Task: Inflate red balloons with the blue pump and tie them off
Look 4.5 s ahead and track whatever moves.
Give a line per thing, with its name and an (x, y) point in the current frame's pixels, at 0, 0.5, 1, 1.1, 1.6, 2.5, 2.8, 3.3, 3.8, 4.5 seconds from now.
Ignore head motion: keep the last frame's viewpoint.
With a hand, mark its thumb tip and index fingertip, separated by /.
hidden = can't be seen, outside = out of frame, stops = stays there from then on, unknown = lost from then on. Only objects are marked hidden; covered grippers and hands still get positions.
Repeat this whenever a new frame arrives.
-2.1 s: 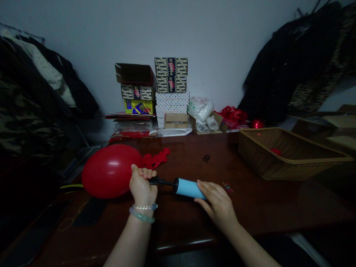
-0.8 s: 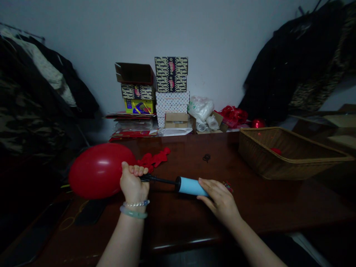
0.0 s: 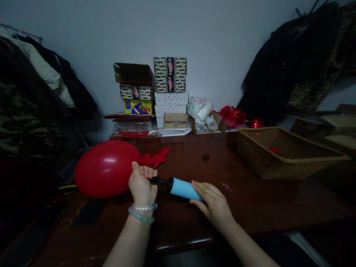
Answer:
inflated red balloon: (107, 169) (85, 176) (112, 171) (116, 169) (94, 167) (104, 171) (118, 166) (85, 171) (93, 171) (110, 167)
left hand: (136, 160)/(142, 173) (116, 160)/(121, 174) (136, 160)/(143, 175) (141, 161)/(148, 176) (128, 158)/(135, 174) (132, 161)/(138, 174) (143, 160)/(150, 176) (121, 159)/(127, 173) (124, 160)/(130, 174) (137, 160)/(144, 175)
right hand: (194, 200)/(192, 183) (200, 195)/(197, 180) (195, 200)/(194, 185) (195, 201)/(193, 185) (195, 199)/(193, 182) (196, 199)/(194, 183) (194, 200)/(193, 184) (198, 196)/(196, 180) (198, 197)/(196, 182) (193, 200)/(192, 183)

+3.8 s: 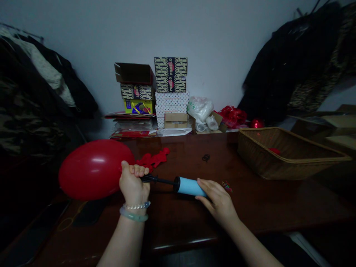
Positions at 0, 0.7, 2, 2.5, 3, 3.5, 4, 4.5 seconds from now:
inflated red balloon: (95, 170) (112, 166) (123, 166) (93, 172) (102, 172) (126, 170) (98, 173) (102, 175)
left hand: (126, 160)/(132, 173) (138, 159)/(145, 174) (146, 159)/(151, 174) (126, 158)/(131, 171) (125, 159)/(130, 172) (145, 162)/(151, 175) (126, 161)/(131, 172) (128, 163)/(132, 174)

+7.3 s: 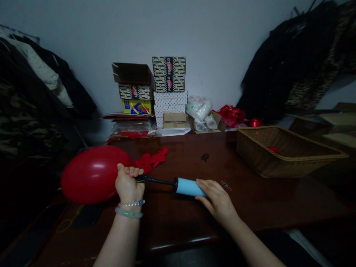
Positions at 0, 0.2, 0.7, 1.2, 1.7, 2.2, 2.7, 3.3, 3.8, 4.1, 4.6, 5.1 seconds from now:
inflated red balloon: (96, 175) (108, 172) (122, 168) (93, 177) (101, 176) (122, 168) (82, 179) (103, 171) (115, 165) (86, 175) (94, 175) (117, 167)
left hand: (122, 163)/(127, 173) (129, 163)/(134, 173) (145, 161)/(151, 175) (121, 161)/(128, 173) (125, 162)/(132, 174) (143, 161)/(150, 175) (114, 161)/(122, 174) (130, 160)/(137, 174) (139, 159)/(145, 174) (121, 160)/(125, 174) (123, 162)/(127, 174) (142, 160)/(148, 175)

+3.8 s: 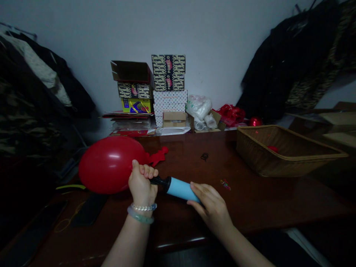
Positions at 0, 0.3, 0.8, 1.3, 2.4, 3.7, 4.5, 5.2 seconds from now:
inflated red balloon: (111, 165) (81, 175) (89, 175) (113, 166) (104, 168) (95, 172) (96, 166) (87, 177)
left hand: (136, 158)/(142, 173) (117, 160)/(122, 173) (119, 161)/(124, 173) (139, 159)/(145, 175) (131, 158)/(135, 173) (124, 160)/(128, 174) (130, 159)/(136, 173) (121, 159)/(126, 173)
right hand: (191, 201)/(191, 185) (195, 196)/(193, 181) (197, 195)/(194, 181) (193, 199)/(192, 184) stops

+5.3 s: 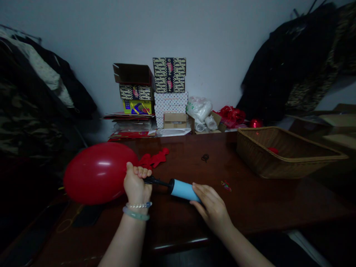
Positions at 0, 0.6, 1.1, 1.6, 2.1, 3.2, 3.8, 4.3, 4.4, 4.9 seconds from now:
inflated red balloon: (100, 174) (100, 169) (84, 176) (112, 169) (88, 171) (117, 168) (76, 177) (106, 169) (111, 169) (93, 169)
left hand: (130, 160)/(135, 174) (134, 159)/(139, 174) (117, 160)/(122, 174) (140, 161)/(145, 176) (125, 160)/(131, 174) (140, 161)/(147, 176) (114, 161)/(118, 175) (134, 160)/(140, 175) (138, 160)/(144, 176) (127, 159)/(132, 174)

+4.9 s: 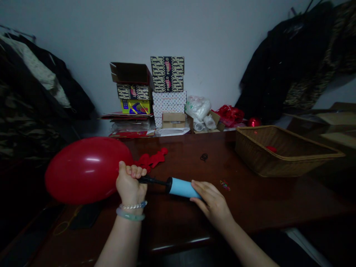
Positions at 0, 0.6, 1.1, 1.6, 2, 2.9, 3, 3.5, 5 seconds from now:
inflated red balloon: (88, 171) (97, 173) (112, 166) (72, 177) (85, 175) (89, 164) (74, 170) (89, 174) (87, 178)
left hand: (123, 159)/(129, 175) (125, 160)/(129, 176) (139, 160)/(144, 176) (111, 161)/(115, 176) (119, 161)/(122, 176) (126, 158)/(131, 174) (118, 159)/(123, 175) (119, 160)/(123, 175) (123, 162)/(127, 176)

